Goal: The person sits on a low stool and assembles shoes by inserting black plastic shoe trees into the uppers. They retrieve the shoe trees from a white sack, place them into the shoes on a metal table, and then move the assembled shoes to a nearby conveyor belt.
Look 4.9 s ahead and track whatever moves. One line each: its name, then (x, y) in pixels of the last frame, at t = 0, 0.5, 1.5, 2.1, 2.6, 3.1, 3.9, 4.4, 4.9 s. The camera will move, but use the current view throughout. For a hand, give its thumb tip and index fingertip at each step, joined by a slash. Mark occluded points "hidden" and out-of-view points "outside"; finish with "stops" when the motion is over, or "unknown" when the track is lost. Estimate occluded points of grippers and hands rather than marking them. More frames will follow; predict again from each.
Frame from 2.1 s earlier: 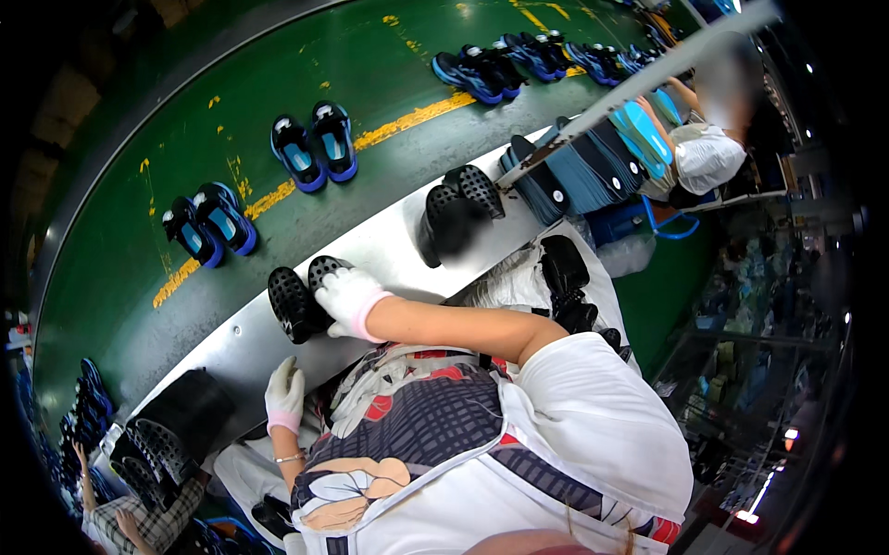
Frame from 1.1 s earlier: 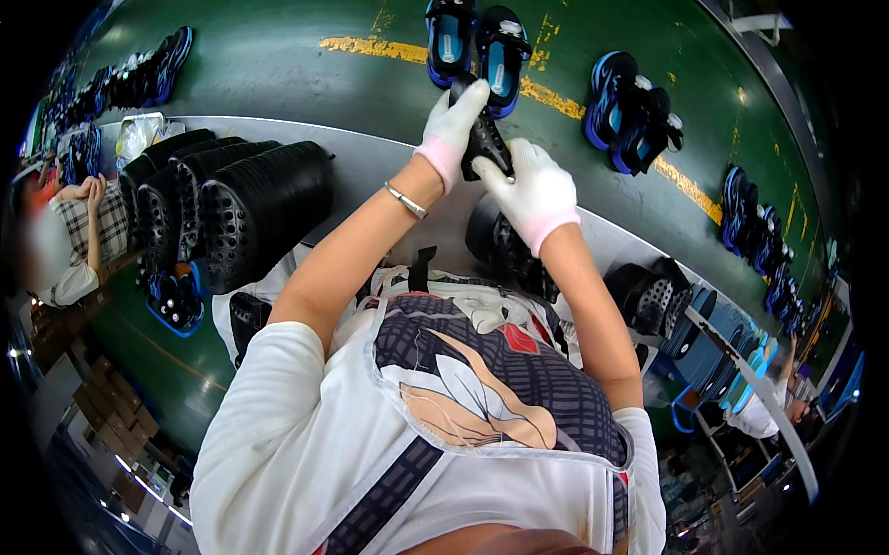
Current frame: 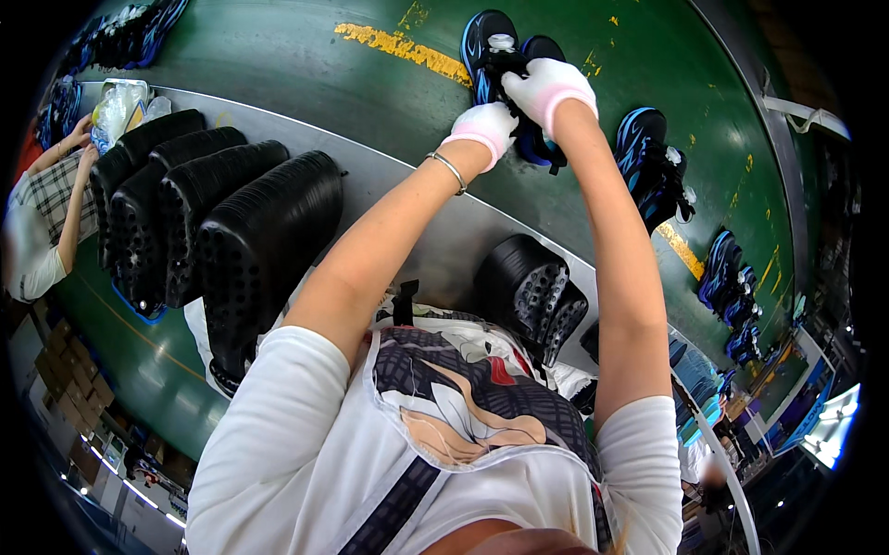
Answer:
black and blue sneaker: (489, 55) (488, 51) (471, 43) (460, 101) (423, 73) stops
black and blue sneaker: (542, 62) (542, 62) (542, 62) (542, 62) (542, 62) (542, 62) (501, 47) (495, 44) (487, 52)
black perforated plastic shoe tree: hidden hidden (567, 322) (567, 322) (560, 326) (525, 234) (530, 106) hidden hidden
left hand: (511, 132)/(503, 124) (510, 124)/(502, 126) (500, 111)/(490, 108) (469, 117)/(468, 87) (478, 217)/(479, 194) (526, 208)/(543, 205) (516, 138)/(511, 115) (494, 114)/(489, 114) (498, 113)/(489, 99)
right hand: (511, 79)/(531, 86) (492, 83)/(512, 90) (487, 66)/(490, 63) (549, 353)/(565, 337) (540, 356)/(557, 343) (530, 291)/(555, 254) (543, 107)/(566, 129) (484, 65)/(500, 72) (485, 70)/(498, 69)

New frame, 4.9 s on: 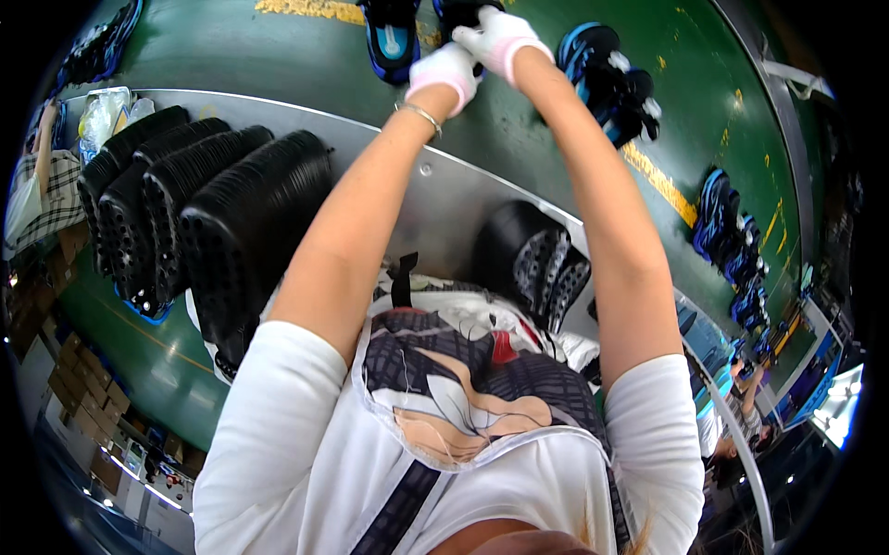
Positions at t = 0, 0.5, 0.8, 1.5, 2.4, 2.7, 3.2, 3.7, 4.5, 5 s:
black and blue sneaker: (465, 17) (458, 72) (388, 5) stops
black and blue sneaker: (588, 67) (588, 67) (588, 67) (588, 67) (557, 52) (558, 58) (559, 48) (505, 47) (486, 66) (486, 66)
black perforated plastic shoe tree: (539, 264) (539, 264) (534, 253) (531, 229) (586, 86) hidden hidden hidden hidden hidden
black perforated plastic shoe tree: hidden hidden hidden hidden (576, 299) (576, 299) (576, 299) (576, 299) (568, 279) (576, 247)
left hand: (480, 75)/(469, 61) (475, 91)/(471, 60) (481, 174)/(480, 151) (531, 157)/(549, 166) (565, 121)/(556, 110) (557, 127)/(545, 124) (532, 118)/(522, 113) (491, 99)/(488, 71) (493, 169)/(495, 148) (568, 196)/(585, 210)
right hand: (459, 31)/(474, 30) (552, 289)/(562, 273) (519, 287)/(538, 272) (535, 291)/(557, 243) (599, 89)/(607, 99) (554, 87)/(572, 95) (556, 81)/(551, 75) (573, 184)/(572, 167) (536, 313)/(547, 298) (575, 298)/(597, 270)

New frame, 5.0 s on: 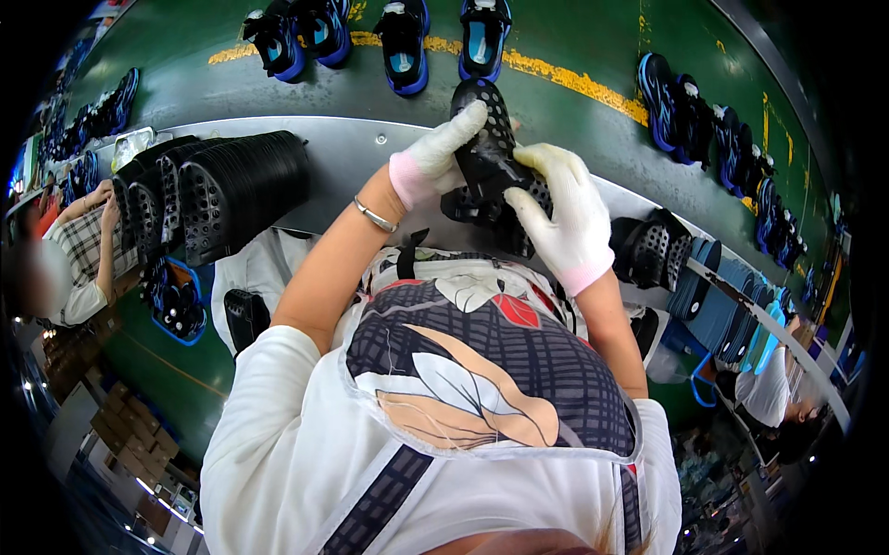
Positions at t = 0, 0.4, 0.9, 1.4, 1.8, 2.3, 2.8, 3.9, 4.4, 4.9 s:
black and blue sneaker: (483, 39) (483, 39) (490, 28) (483, 31) (482, 33) (418, 39) (393, 48) stops
black and blue sneaker: (658, 100) (658, 100) (658, 100) (658, 100) (658, 100) (658, 100) (632, 90) (496, 55) (496, 55) (499, 39)
black and blue sneaker: (692, 119) (692, 119) (692, 119) (692, 119) (692, 119) (692, 119) (668, 103) (545, 66) stops
black perforated plastic shoe tree: (488, 139) (476, 94) (502, 58) hidden hidden hidden hidden hidden hidden hidden
black perforated plastic shoe tree: hidden hidden (495, 181) (495, 181) (495, 181) (495, 181) (495, 181) (493, 189) (468, 144) (510, 77)
left hand: (475, 105)/(515, 125) (477, 79)/(481, 85) (495, 92)/(491, 80) (507, 100)/(494, 102) (503, 101)/(492, 94) (415, 88)/(410, 66) (388, 170)/(389, 153) (437, 165)/(438, 152) (459, 79)/(472, 103) (496, 106)/(498, 90)
right hand: (514, 196)/(523, 158) (489, 135)/(514, 126) (516, 57)/(538, 74) (484, 55)/(499, 63) (476, 48)/(489, 52) (616, 140)/(616, 133) (645, 108)/(653, 111) (496, 232)/(512, 211) (476, 178)/(495, 157) (527, 90)/(544, 98)

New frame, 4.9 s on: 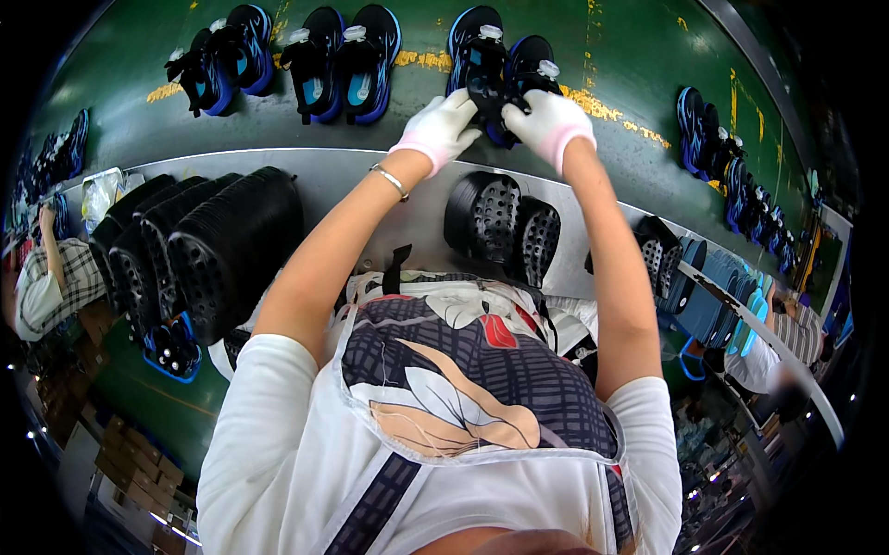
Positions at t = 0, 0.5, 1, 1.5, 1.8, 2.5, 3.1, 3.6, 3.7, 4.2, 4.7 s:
black and blue sneaker: (476, 53) (477, 53) (470, 55) (426, 80) (429, 86) (399, 66) stops
black and blue sneaker: (533, 72) (533, 72) (533, 72) (533, 72) (533, 72) (533, 72) (498, 57) (497, 66) (497, 68) (489, 61) (468, 71)
black perforated plastic shoe tree: (538, 239) (538, 239) (538, 239) (538, 239) (547, 241) (519, 202) (521, 121) (515, 90) (517, 92) hidden hidden
left hand: (477, 125)/(478, 108) (498, 119)/(485, 120) (474, 125)/(476, 122) (442, 113)/(429, 95) (443, 123)/(437, 94) (489, 153)/(503, 145) (498, 135)/(492, 103) (507, 138)/(503, 130) (499, 138)/(500, 131) (500, 131)/(494, 130) (470, 129)/(463, 116)
right hand: (510, 110)/(525, 114) (478, 83)/(497, 88) (473, 73)/(483, 74) (535, 246)/(539, 230) (523, 285)/(530, 259) (514, 240)/(529, 205) (532, 132)/(544, 151) (514, 80)/(534, 94) (525, 81)/(539, 104) (485, 85)/(504, 94) (509, 79)/(514, 80)

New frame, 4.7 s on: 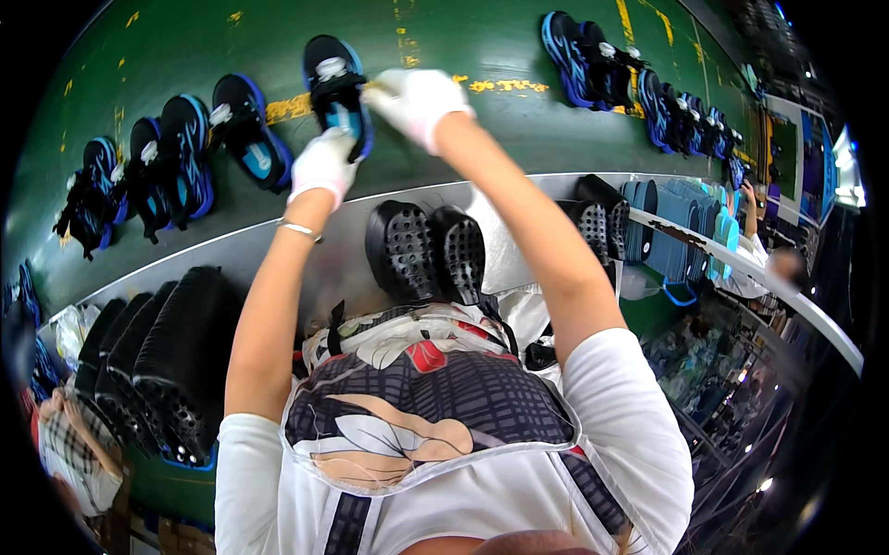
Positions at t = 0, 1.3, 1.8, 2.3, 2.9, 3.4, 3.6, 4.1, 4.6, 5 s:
black and blue sneaker: (338, 97) (304, 95) (275, 115) stops
black and blue sneaker: (569, 60) (381, 90) (336, 147) (336, 147) (336, 147) (346, 113) (344, 117) (327, 74) (337, 83) (339, 76)
black and blue sneaker: (608, 69) (431, 72) (403, 84) stops
black perforated plastic shoe tree: (408, 253) (408, 253) (382, 254) (360, 264) (360, 169) (385, 118) (365, 100) hidden hidden hidden
left hand: (358, 156)/(348, 144) (335, 151)/(323, 127) (316, 198)/(305, 175) (335, 203)/(351, 181) (347, 119)/(339, 111) (356, 48)/(350, 40) (346, 59)/(349, 55) (368, 161)/(355, 137) (376, 147)/(374, 141) (367, 147)/(364, 140)
right hand: (372, 95)/(384, 90) (399, 106)/(417, 104) (406, 288)/(408, 259) (405, 297)/(408, 267) (376, 192)/(404, 177) (407, 121)/(429, 117) (387, 111)/(406, 104) (343, 113)/(367, 101) (346, 96)/(367, 89) (340, 96)/(359, 88)

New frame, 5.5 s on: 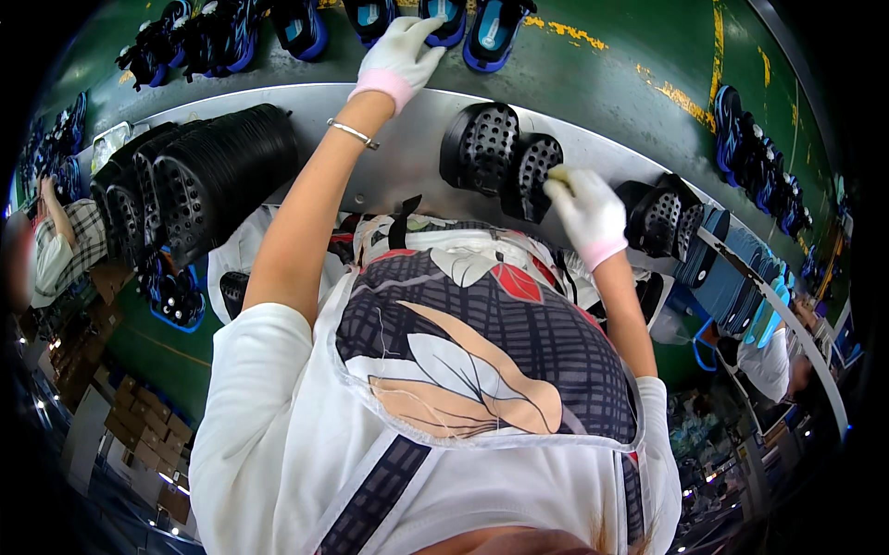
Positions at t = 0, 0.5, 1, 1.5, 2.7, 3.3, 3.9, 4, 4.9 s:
black and blue sneaker: (442, 21) outside outside outside outside outside outside outside (368, 18)
black and blue sneaker: (496, 33) (496, 33) (496, 33) (496, 33) outside outside outside outside (436, 31)
black perforated plastic shoe tree: (536, 175) (529, 174) (510, 155) (466, 86) hidden hidden hidden hidden hidden
left hand: (441, 50)/(438, 25) (474, 100)/(472, 83) (541, 82)/(545, 135) (480, 54)/(480, 52) (475, 70)/(467, 67) (481, 63)/(473, 64) (468, 26)/(453, 27) (468, 21)/(450, 24) (385, 274)/(383, 263)
right hand: (549, 187)/(556, 177) (527, 218)/(534, 197) (550, 191)/(553, 158) (492, 115)/(511, 109) (479, 26)/(476, 24) (465, 13)/(471, 14) (476, 17)/(499, 19) (475, 18)/(498, 25) (508, 64)/(507, 61)

